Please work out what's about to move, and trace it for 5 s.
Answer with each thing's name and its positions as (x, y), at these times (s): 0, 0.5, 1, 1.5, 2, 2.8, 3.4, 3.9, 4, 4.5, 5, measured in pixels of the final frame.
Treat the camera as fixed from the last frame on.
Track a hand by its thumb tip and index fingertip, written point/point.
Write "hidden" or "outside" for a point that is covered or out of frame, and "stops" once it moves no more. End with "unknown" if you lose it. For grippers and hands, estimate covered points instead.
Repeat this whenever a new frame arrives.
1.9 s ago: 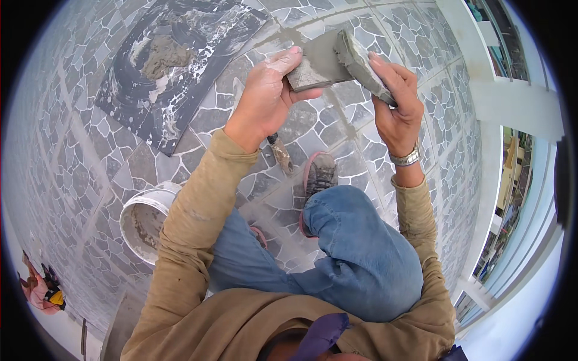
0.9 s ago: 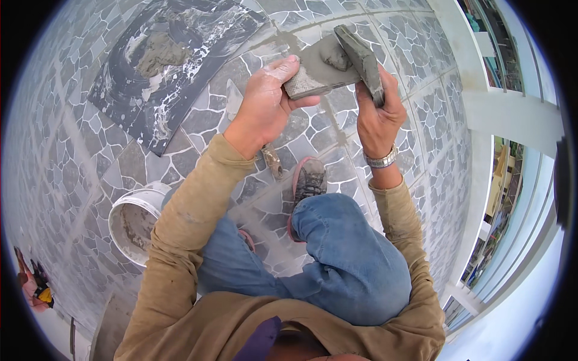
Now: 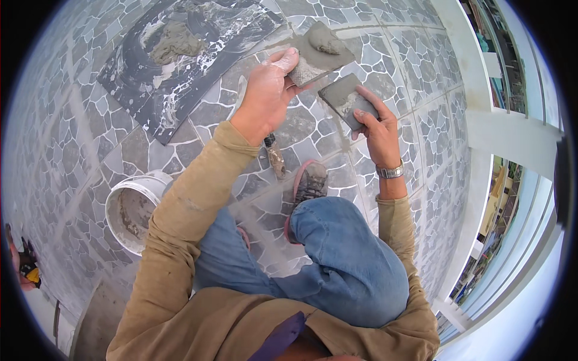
mortar-covered rectangular grout pad: (318, 54) (327, 76) (346, 92) (322, 105) (345, 122) (346, 106) (372, 111) (362, 98) (354, 96) (348, 84) (356, 99)
dark rectangular rubber grout float: (348, 101) (331, 110) (338, 120) (312, 137) (331, 148) (332, 135) (357, 135) (348, 123) (341, 122) (339, 112) (340, 127)
white plastic bucket: (137, 211) (137, 211) (140, 223) (112, 201) (69, 135) stops
dark square mortar board: (181, 54) (181, 54) (181, 54) (181, 54) (181, 54) (172, 55) (128, 46) (131, 51) stops
pointed trowel with wooden handle: (272, 149) (272, 149) (272, 149) (272, 149) (272, 149) (272, 149) (272, 149) (253, 124) (248, 126) (109, 82) (108, 89)
left hand: (290, 48)/(306, 48) (310, 86)/(300, 77) (125, 248)/(127, 243) (129, 232)/(129, 217) (68, 152)/(73, 144) (203, 96)/(209, 80) (172, 40)/(175, 33) (283, 155)/(281, 142) (277, 155)/(273, 146) (122, 78)/(117, 75) (246, 120)/(248, 113)
right hand: (356, 114)/(358, 87) (341, 95)/(334, 93) (358, 111)/(350, 106) (336, 130)/(328, 120) (354, 143)/(347, 144) (352, 129)/(348, 134) (378, 129)/(372, 126) (369, 115)/(361, 113) (362, 112)/(354, 109) (359, 105)/(354, 107) (365, 120)/(358, 119)

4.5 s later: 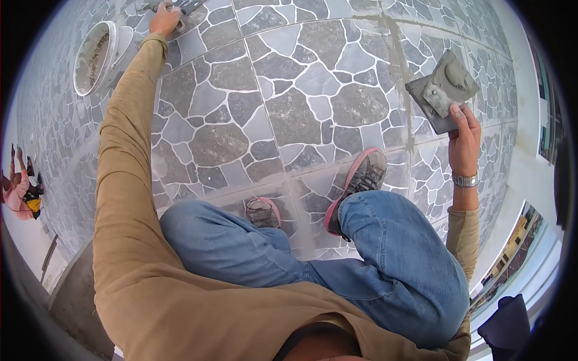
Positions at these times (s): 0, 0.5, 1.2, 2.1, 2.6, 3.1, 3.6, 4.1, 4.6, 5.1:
mortar-covered rectangular grout pad: (449, 83) (462, 102) (425, 95) (268, 70) (256, 94) (254, 102) (199, 84) (166, 110) (175, 135) (175, 118)
dark rectangular rubber grout float: (432, 108) (436, 124) (396, 125) (342, 108) (387, 108) (296, 120) (355, 8) (351, 16) (327, 31) (303, 47)
left hand: (177, 8)/(171, 4) (320, 82)/(324, 76) (289, 40)/(300, 34) (259, 80)/(265, 64) (238, 88)/(247, 84) (249, 76)/(259, 81) (176, 73)/(189, 74) (145, 105)/(154, 104) (156, 128)/(166, 126) (152, 115)/(162, 114)
right hand: (455, 109)/(447, 109) (465, 127)/(455, 123) (429, 126)/(418, 127) (342, 118)/(345, 97) (386, 126)/(382, 100) (342, 124)/(292, 122) (365, 14)/(357, 7) (364, 28)/(346, 10) (340, 34)/(337, 24) (326, 11)/(328, 7)

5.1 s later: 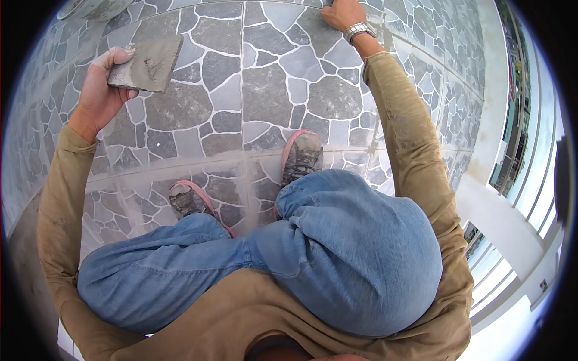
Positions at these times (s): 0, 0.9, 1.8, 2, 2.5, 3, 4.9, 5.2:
mortar-covered rectangular grout pad: (146, 64) (174, 67) (127, 67) (128, 58) (123, 68) (103, 75) (84, 88) (58, 80)
dark rectangular rubber grout float: (299, 30) (216, 65) (293, 21) outside (242, 21) (359, 17) (218, 0) outside
left hand: (125, 54)/(135, 56) (167, 45)/(180, 48) (110, 57)/(122, 57) (108, 54)/(119, 53) (106, 57)/(117, 57) (86, 71)/(97, 69) (66, 90)/(75, 86) (30, 94)/(40, 80)
right hand: (327, 7)/(329, 5) (268, 64)/(216, 57) (308, 31)/(297, 15) (297, 15)/(284, 0) (259, 24)/(257, 16) (354, 12)/(363, 16) outside outside

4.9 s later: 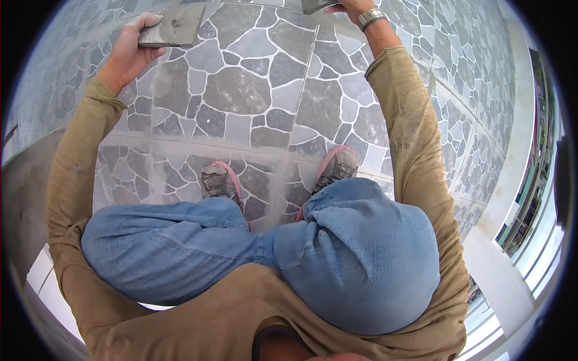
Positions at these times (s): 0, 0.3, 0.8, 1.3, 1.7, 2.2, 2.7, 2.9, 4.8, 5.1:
mortar-covered rectangular grout pad: (172, 27) (158, 3) (122, 12) (119, 10) (129, 13) (126, 13) (122, 14) outside hidden hidden
dark rectangular rubber grout float: (318, 5) outside (350, 5) (350, 12) (341, 32) (387, 29) (434, 32) (448, 35) (440, 68) (424, 63)
left hand: (153, 19)/(164, 21) outside (83, 15)/outside outside (92, 19)/outside unknown
right hand: outside (377, 3)/outside (368, 10)/(355, 6) (364, 23)/(347, 8) (351, 39)/(348, 31) (349, 17)/(355, 19) outside (465, 35)/(457, 30) (439, 58)/(440, 61) (424, 55)/(425, 57)

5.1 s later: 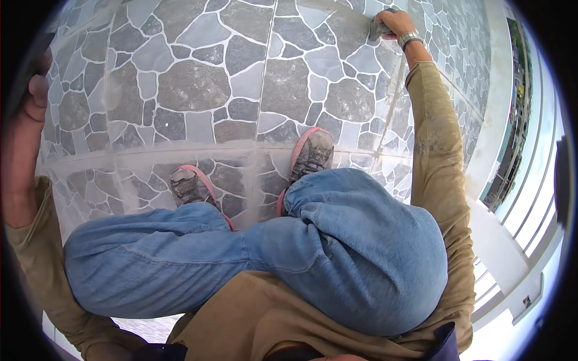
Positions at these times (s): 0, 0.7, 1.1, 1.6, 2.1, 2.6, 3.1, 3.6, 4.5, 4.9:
mortar-covered rectangular grout pad: hidden hidden hidden hidden hidden hidden (67, 35) (93, 38) (200, 67) (156, 26)
dark rectangular rubber grout float: (379, 26) outside (307, 7) (368, 21) outside (403, 15) (279, 9) outside (245, 43) (280, 74)
right hand: (379, 18)/(379, 20) outside (311, 22)/(305, 4) (367, 12)/(374, 19) outside (411, 16)/(407, 10) (311, 20)/(276, 10) (310, 10)/outside (292, 53)/(238, 39) (299, 73)/(275, 59)

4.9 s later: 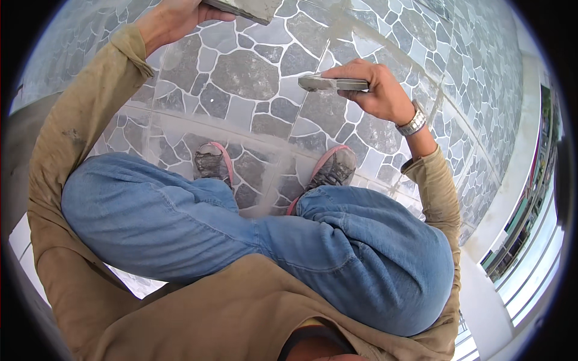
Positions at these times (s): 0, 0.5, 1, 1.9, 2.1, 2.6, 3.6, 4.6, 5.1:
mortar-covered rectangular grout pad: (246, 8) (207, 20) (193, 29) hidden hidden hidden hidden hidden hidden
dark rectangular rubber grout float: (332, 83) (349, 50) (337, 62) (316, 75) (322, 84) (330, 57) (329, 49) (322, 109) (307, 102)
left hand: outside (191, 2)/(211, 6) (179, 3)/(203, 6) (175, 2)/(195, 4) outside/(202, 3) (173, 1)/(192, 4) (179, 7)/(200, 11) (174, 10)/(190, 13) (172, 5)/(193, 9)
right hand: (348, 87)/(332, 69) (368, 62)/(343, 49) (357, 81)/(330, 67) (333, 83)/(319, 67) (345, 100)/(314, 79) (352, 71)/(325, 53) (341, 56)/(335, 50) (341, 125)/(318, 111) (318, 116)/(310, 97)

